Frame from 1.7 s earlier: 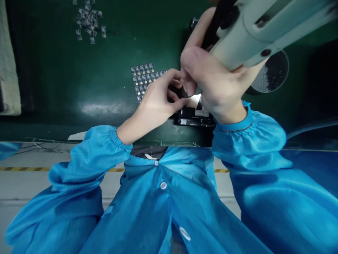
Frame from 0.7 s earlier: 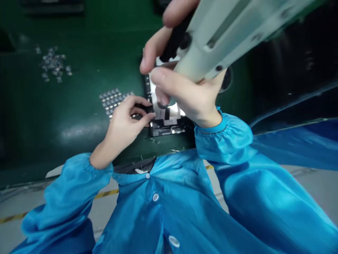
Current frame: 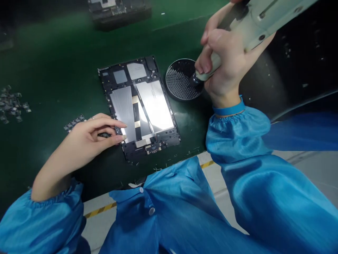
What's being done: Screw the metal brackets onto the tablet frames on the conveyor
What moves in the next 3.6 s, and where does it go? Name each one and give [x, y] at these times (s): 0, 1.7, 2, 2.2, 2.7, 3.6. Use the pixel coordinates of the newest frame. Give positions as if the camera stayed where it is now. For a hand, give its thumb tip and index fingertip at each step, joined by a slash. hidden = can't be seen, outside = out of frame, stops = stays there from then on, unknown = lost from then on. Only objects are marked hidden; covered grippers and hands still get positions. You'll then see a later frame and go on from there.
pale green electric screwdriver: [252, 30] hidden hidden hidden hidden [255, 48]
black tablet frame with silver panels: [140, 109] [131, 112] [132, 111] [132, 109] [138, 116] hidden
left hand: [127, 137]/[125, 128] [129, 128]/[138, 129] [130, 132]/[138, 130] [131, 131]/[136, 133] [140, 143]/[142, 128] unknown

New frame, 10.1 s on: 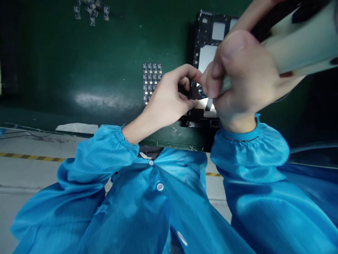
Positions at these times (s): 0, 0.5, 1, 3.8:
black tablet frame with silver panels: [217, 71] [223, 85] [224, 67] [217, 70]
left hand: [196, 103]/[202, 87] [201, 103]/[190, 87] [194, 103]/[190, 89] [187, 99]/[197, 96]

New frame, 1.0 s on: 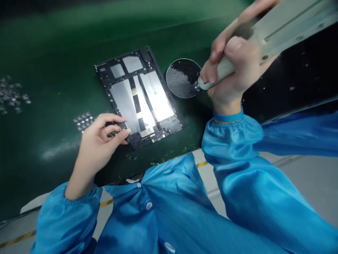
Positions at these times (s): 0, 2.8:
pale green electric screwdriver: [269, 39] [71, 124]
black tablet frame with silver panels: [139, 97] [132, 104]
left hand: [132, 133]/[124, 123] [130, 129]/[133, 126]
right hand: [256, 38]/[242, 24] [68, 150]/[45, 110]

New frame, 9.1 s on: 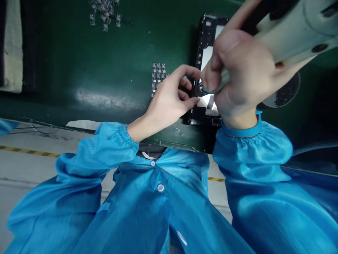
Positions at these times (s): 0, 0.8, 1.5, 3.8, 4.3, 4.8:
pale green electric screwdriver: [283, 39] hidden outside outside outside outside
black tablet frame with silver panels: [217, 71] [221, 74] [222, 72] hidden outside outside
left hand: [193, 100]/[199, 81] [193, 100]/[190, 82] [193, 98]/[189, 86] unknown

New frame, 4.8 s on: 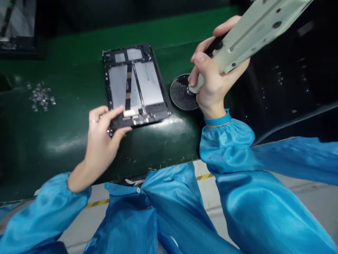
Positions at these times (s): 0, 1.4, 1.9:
pale green electric screwdriver: [243, 39] [139, 95] [113, 103]
black tablet frame with silver panels: [135, 86] [132, 113] [132, 113]
small metal bracket: hidden [102, 109] [133, 125]
left hand: [123, 125]/[124, 107] [102, 111]/[97, 108] [132, 128]/[137, 124]
right hand: [217, 33]/[211, 38] [100, 93]/[116, 57] [81, 92]/[98, 87]

